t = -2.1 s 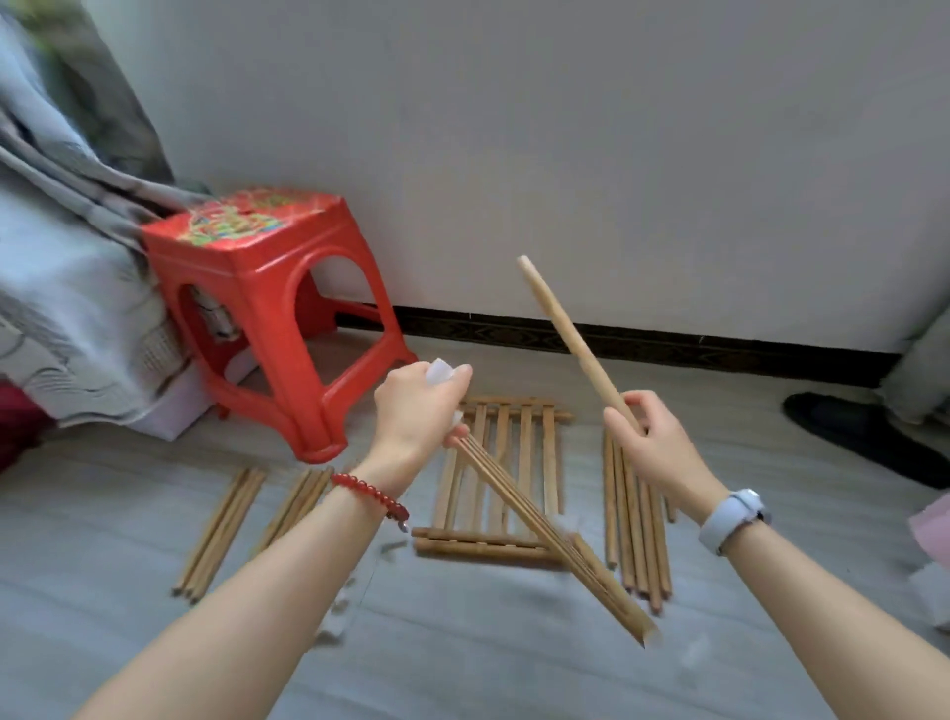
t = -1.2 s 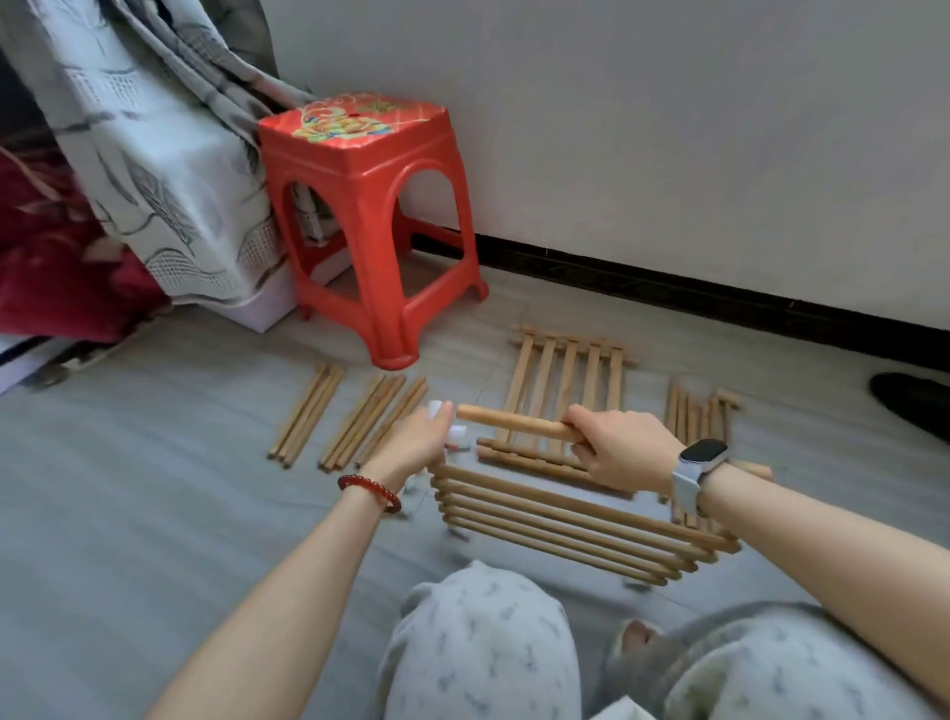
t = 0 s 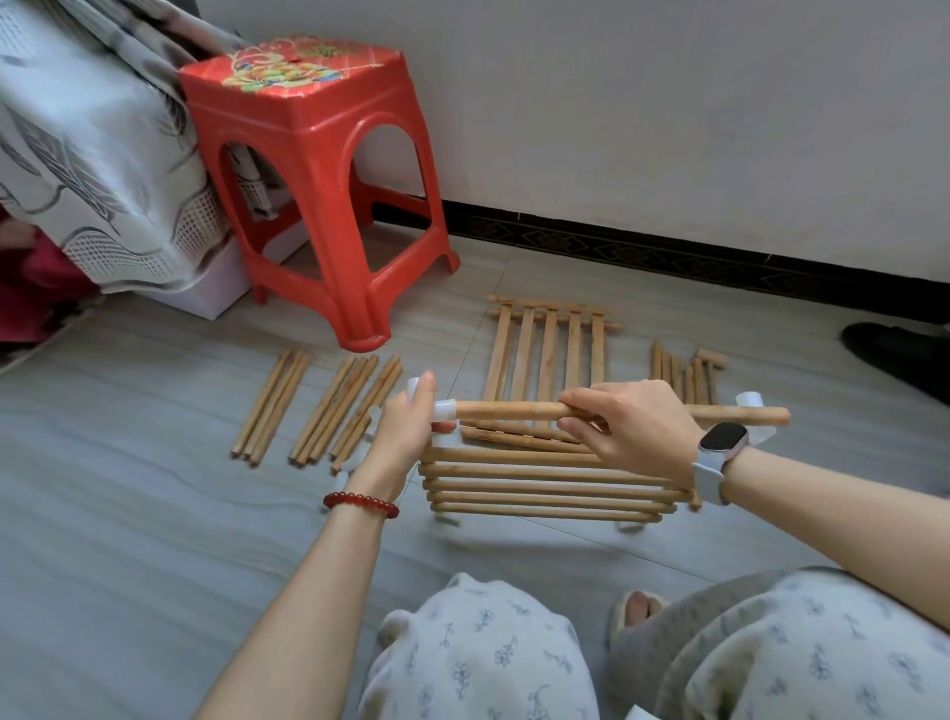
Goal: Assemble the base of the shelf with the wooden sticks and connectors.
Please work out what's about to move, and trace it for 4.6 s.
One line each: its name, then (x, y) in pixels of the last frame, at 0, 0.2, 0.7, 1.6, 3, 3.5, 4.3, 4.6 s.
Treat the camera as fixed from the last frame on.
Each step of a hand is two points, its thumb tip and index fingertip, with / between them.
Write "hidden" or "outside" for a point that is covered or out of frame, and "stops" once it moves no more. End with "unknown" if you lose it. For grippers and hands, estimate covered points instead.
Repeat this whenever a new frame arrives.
slatted wooden shelf panel: (549, 484) (557, 499) (562, 510) (606, 477) (592, 462) (589, 458) (581, 455) (571, 453)
round wooden stick: (620, 413) (609, 412) (605, 432) (619, 388) (611, 382) (614, 384) (598, 367) (598, 367)
white plastic corner connector: (430, 402) (425, 416) (426, 417) (460, 358) (459, 343) stops
white plastic corner connector: (754, 413) (766, 440) (774, 456) (756, 453) (753, 439) (764, 436) (753, 405) (726, 403)
left hand: (424, 367)/(443, 397) (421, 379)/(439, 409) (422, 375)/(438, 408) (672, 386)/(663, 373) (690, 452)/(710, 396) (652, 459)/(675, 461) (676, 446)/(670, 445) (657, 449)/(658, 443)
right hand: (555, 415)/(552, 405) (538, 421)/(542, 409) (520, 428)/(529, 433) (787, 394)/(760, 409) (768, 399)/(727, 418) (767, 402)/(760, 440) (738, 382)/(740, 388) (686, 385)/(744, 383)

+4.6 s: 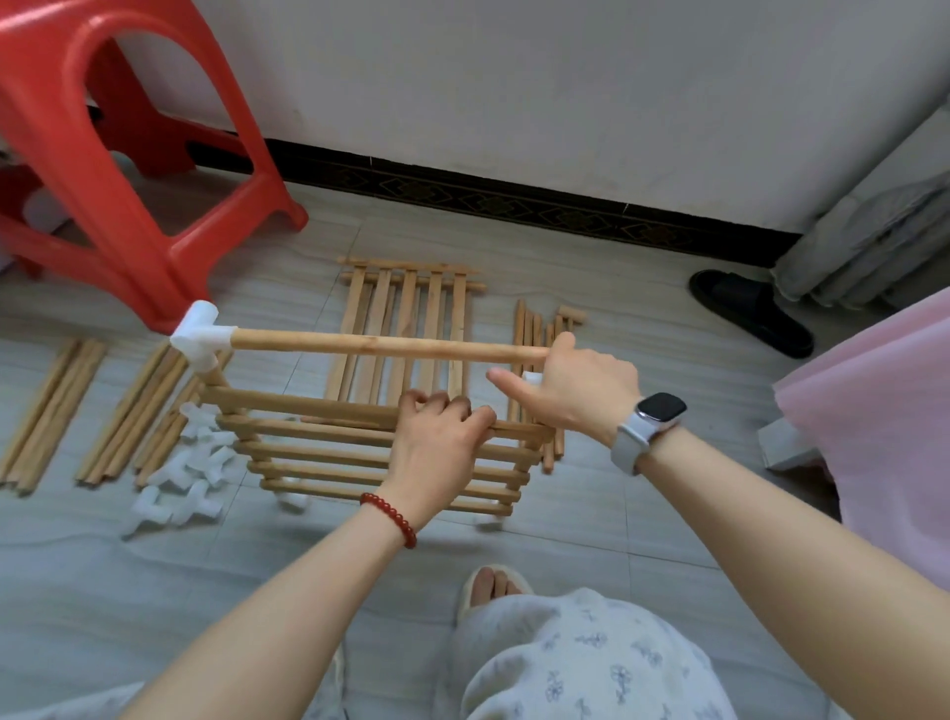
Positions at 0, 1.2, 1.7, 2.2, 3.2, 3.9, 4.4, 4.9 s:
slatted wooden shelf panel: (378, 453) (367, 453) (372, 452) (386, 446) (382, 446) (380, 453) (417, 405) (362, 435)
round wooden stick: (393, 346) (393, 346) (393, 346) (393, 346) (386, 362) (380, 375) (327, 317) (205, 415)
white plastic corner connector: (200, 334) (200, 334) (200, 334) (200, 334) (193, 336) (187, 342) (153, 350) (196, 497)
white plastic corner connector: (534, 383) (549, 412) (550, 395) (620, 267) (559, 409) (558, 400) (521, 275) (242, 298)
white plastic corner connector: hidden hidden hidden (482, 511) hidden hidden hidden (575, 341)
left hand: (476, 436)/(474, 429) (483, 460)/(476, 453) (483, 450)/(478, 444) (494, 422)/(489, 420) (505, 380)/(505, 368) (511, 396)/(510, 382) (450, 290)/(468, 284) (224, 361)/(259, 339)
right hand: (491, 368)/(555, 358) (527, 431)/(557, 395) (544, 398)/(578, 398) (585, 262)/(617, 289) (530, 424)/(541, 414) (534, 414)/(561, 390) (533, 311)/(518, 237) (286, 348)/(275, 311)

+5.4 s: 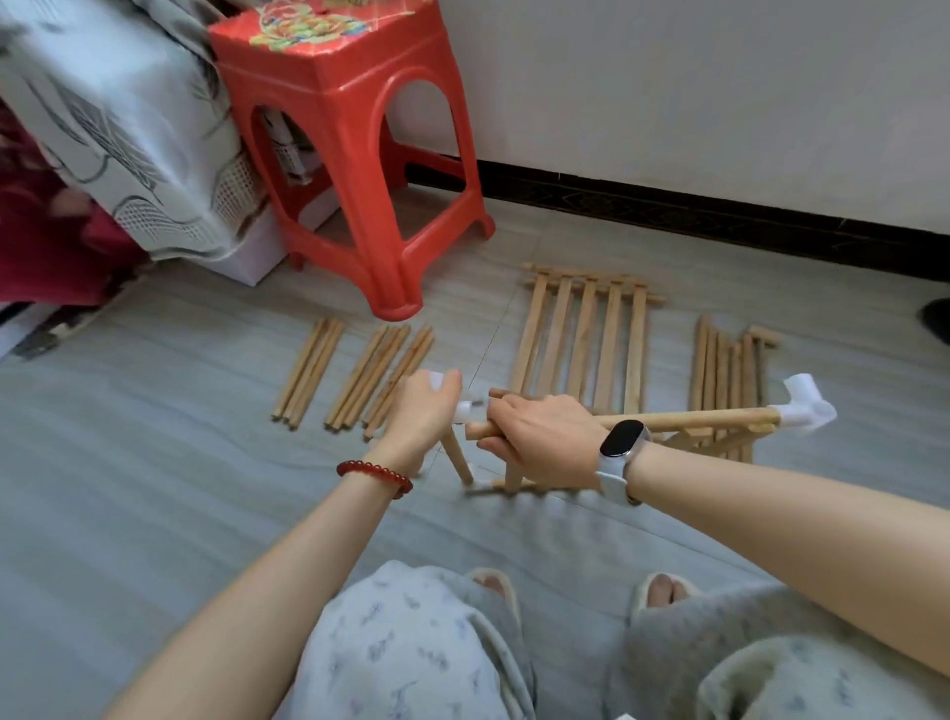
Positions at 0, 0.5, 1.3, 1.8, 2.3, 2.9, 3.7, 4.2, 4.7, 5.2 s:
slatted wooden shelf panel: (594, 468) (607, 457) (620, 487) (614, 494) (624, 478) (633, 481) (563, 410) (558, 444) stops
round wooden stick: (453, 450) (475, 446) (478, 461) (483, 465) (488, 453) (491, 455) (451, 429) (459, 460) stops
white plastic corner connector: hidden hidden hidden hidden (500, 499) (503, 500) (450, 369) (447, 371) stops
white plastic corner connector: (453, 398) (434, 436) (487, 418) (490, 421) (505, 409) (509, 407) (466, 504) (478, 562) (476, 558) (484, 545)
white plastic corner connector: (803, 405) (876, 470) (874, 454) (878, 456) (856, 427) (853, 429) (722, 442) (687, 517) stops
left hand: (455, 365)/(448, 393) (452, 420)/(454, 421) (481, 378)/(476, 374) (472, 378)/(470, 373) (505, 361)/(495, 363) (508, 350)/(500, 362) (468, 433)/(465, 430) (423, 469)/(404, 447) (462, 447)/(462, 421) (547, 406)/(555, 376)
right hand: (476, 433)/(499, 422) (509, 395)/(531, 408) (516, 425)/(534, 433) (513, 430)/(532, 435) (540, 431)/(555, 418) (555, 423)/(579, 418) (523, 487)/(527, 480) (541, 535)/(541, 536) (652, 429)/(650, 417) (679, 430)/(694, 423)

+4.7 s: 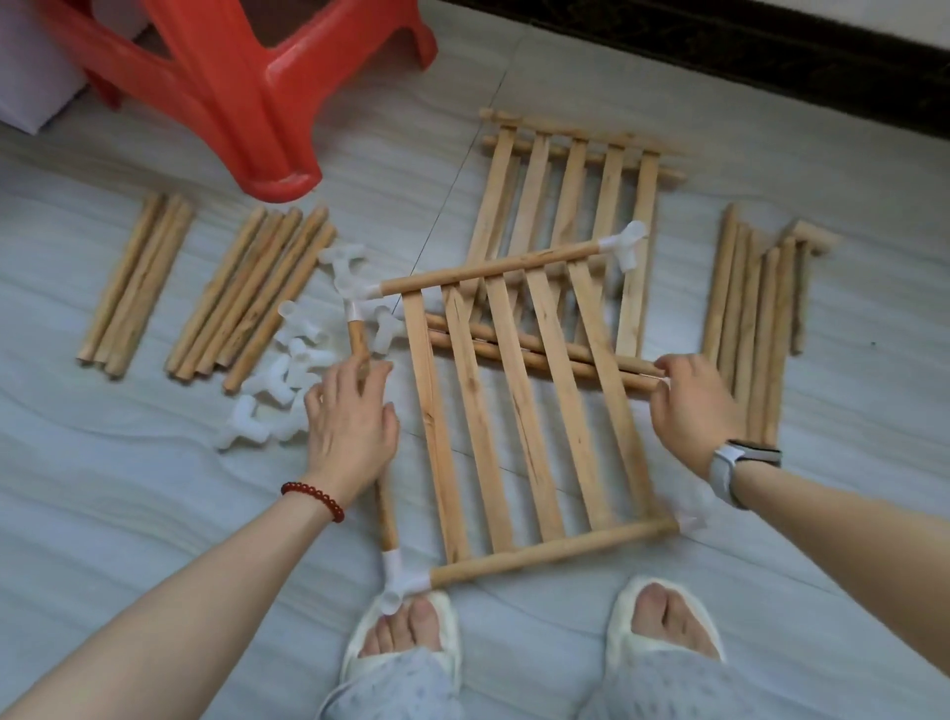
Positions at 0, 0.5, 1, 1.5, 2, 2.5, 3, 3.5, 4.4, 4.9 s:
slatted wooden shelf panel: (527, 408) (529, 415) (551, 404) (602, 369) (717, 503) (556, 555) (528, 550) (530, 536) (609, 516) (611, 524)
round wooden stick: (374, 438) (378, 437) (382, 381) (444, 376) outside (531, 679) (511, 670) (521, 633) (589, 617) (602, 631)
round wooden stick: (718, 297) (718, 306) (764, 286) (909, 59) outside (782, 386) (741, 392) (639, 359) (614, 357) (622, 375)
white plastic corner connector: (355, 294) (367, 293) (375, 292) (342, 362) outside (299, 682) (285, 679) (303, 637) hidden hidden
white plastic corner connector: (399, 582) (409, 576) (461, 603) (562, 656) outside outside outside (740, 686) (808, 658) (815, 697)
white plastic corner connector: (625, 242) (629, 241) (621, 252) (767, 147) (432, 59) (216, 426) (251, 425) (232, 422) (221, 446) (237, 411)
white plastic corner connector: (692, 509) (701, 508) (697, 529) hidden hidden hidden outside outside outside outside
left hand: (380, 413)/(379, 372) (511, 348)/(525, 300) (623, 273)/(610, 235) (763, 163)/(730, 164) (546, 163)/(536, 153) (252, 493)/(286, 421) (157, 324)/(230, 411) (144, 357)/(199, 416) (730, 441)/(694, 366) (712, 438)/(690, 403)
right hand: (663, 384)/(658, 363) (692, 376)/(711, 365) (712, 355)/(724, 352) (938, 179)/(922, 148) unknown

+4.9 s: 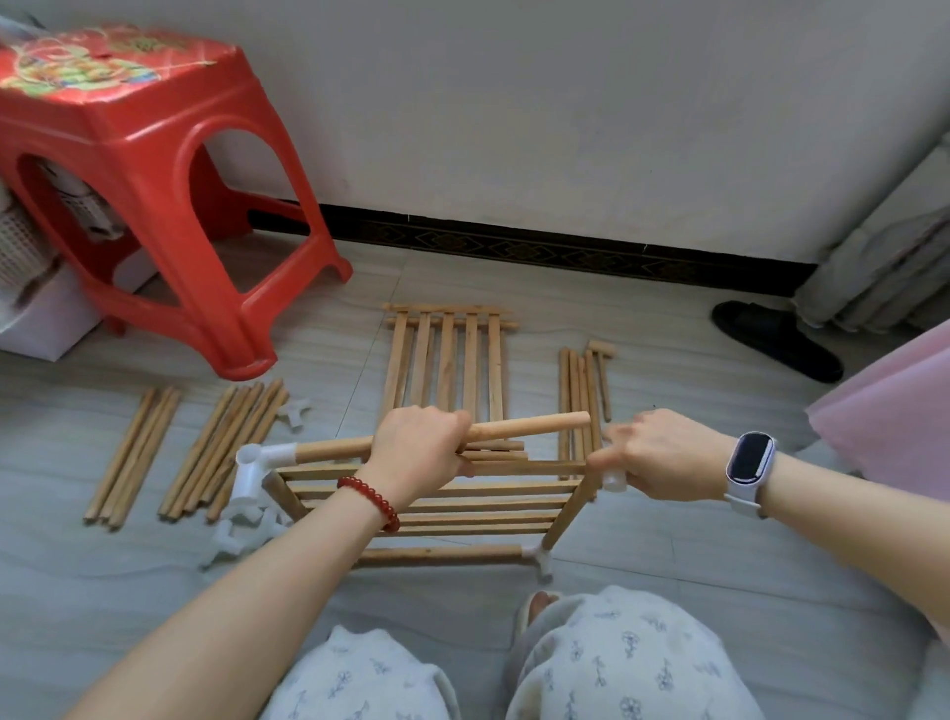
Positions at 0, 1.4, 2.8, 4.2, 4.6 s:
slatted wooden shelf panel: (438, 500) (440, 506) (354, 536) (367, 556) (377, 562)
round wooden stick: (441, 555) (445, 563) (496, 472) (499, 480) (495, 522)
round wooden stick: (445, 435) (433, 431) (192, 571) (205, 638) (215, 618)
white plastic corner connector: hidden (349, 575) (448, 561) (454, 568) (464, 583)
white plastic corner connector: (539, 560) (547, 560) (527, 434) (527, 440) (543, 453)
white plastic corner connector: (257, 468) (246, 482) (223, 647) (242, 670) (256, 664)
white plastic corner connector: (613, 457) (595, 402) (192, 477) (193, 577) (208, 552)
left hand: (477, 451)/(459, 435) (486, 435)/(461, 438) (174, 433)/(191, 473) (159, 517)/(196, 518) (149, 509)/(186, 500)
right hand: (612, 463)/(582, 470) (599, 405)/(592, 391) (263, 489)/(255, 473) (232, 550)/(266, 513) (245, 543)/(278, 507)

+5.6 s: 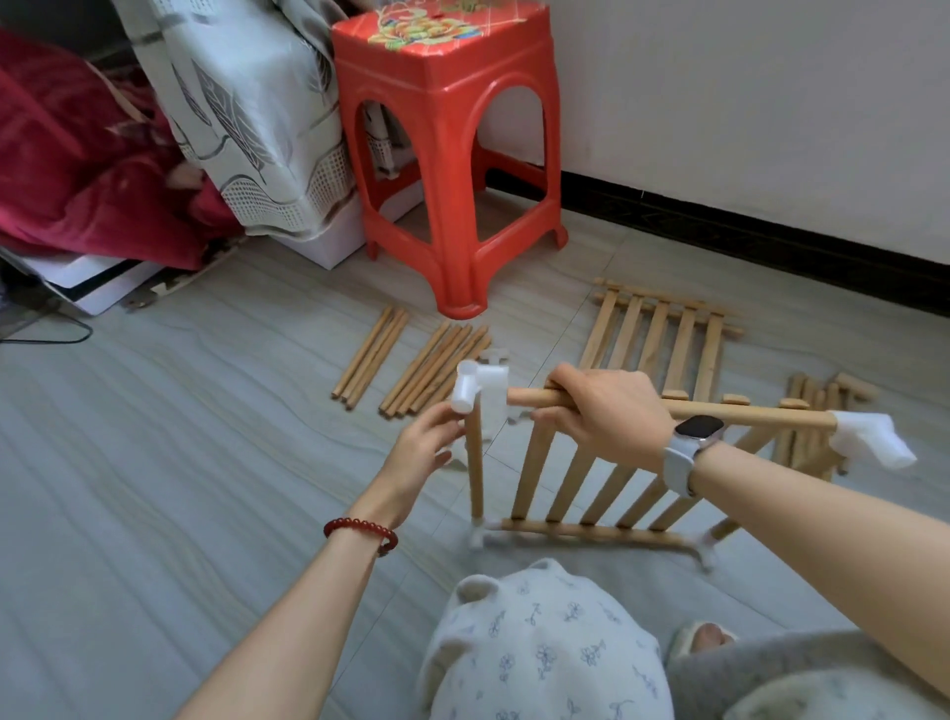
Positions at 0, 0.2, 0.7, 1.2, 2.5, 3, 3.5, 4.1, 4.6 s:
slatted wooden shelf panel: (623, 475) (600, 451) (536, 466) (542, 479) (529, 472) (556, 439) (620, 484) (662, 514) (668, 532)
round wooden stick: (772, 497) (702, 503) (552, 526) (571, 524) (572, 525) (610, 495) (777, 510) (839, 543) (889, 535)
round wooden stick: (475, 460) (462, 366) (483, 414) (523, 427) (518, 422) (500, 365) (472, 448) (504, 491) (518, 508)
white plastic corner connector: (702, 549) (603, 544) (455, 549) hidden hidden (516, 500) (688, 550) (748, 573) (764, 584)
white plastic corner connector: (871, 438) (834, 447) (664, 513) (656, 525) (654, 536) (721, 498) (913, 465) outside outside
white plastic corner connector: (479, 533) (439, 520) (309, 478) (351, 461) (364, 424) (374, 401) (460, 509) (511, 529) (528, 545)
white plastic corner connector: (478, 383) (527, 295) (679, 363) (709, 410) (699, 429) (677, 334) (524, 365) (522, 426) (528, 449)
left hand: (458, 413)/(478, 400) (492, 335)/(506, 333) (613, 366)/(593, 371) (674, 409)/(634, 404) (665, 418)/(643, 408) (627, 328)/(611, 357) (538, 342)/(550, 352) (536, 429)/(531, 430) (539, 456)/(535, 455)
right hand: (528, 402)/(549, 386) (563, 348)/(572, 347) (717, 323)/(663, 354) (710, 376)/(696, 405) (682, 380)/(669, 406) (658, 394)/(647, 389) (549, 393)/(563, 378) (559, 441)/(558, 417) (553, 456)/(561, 438)

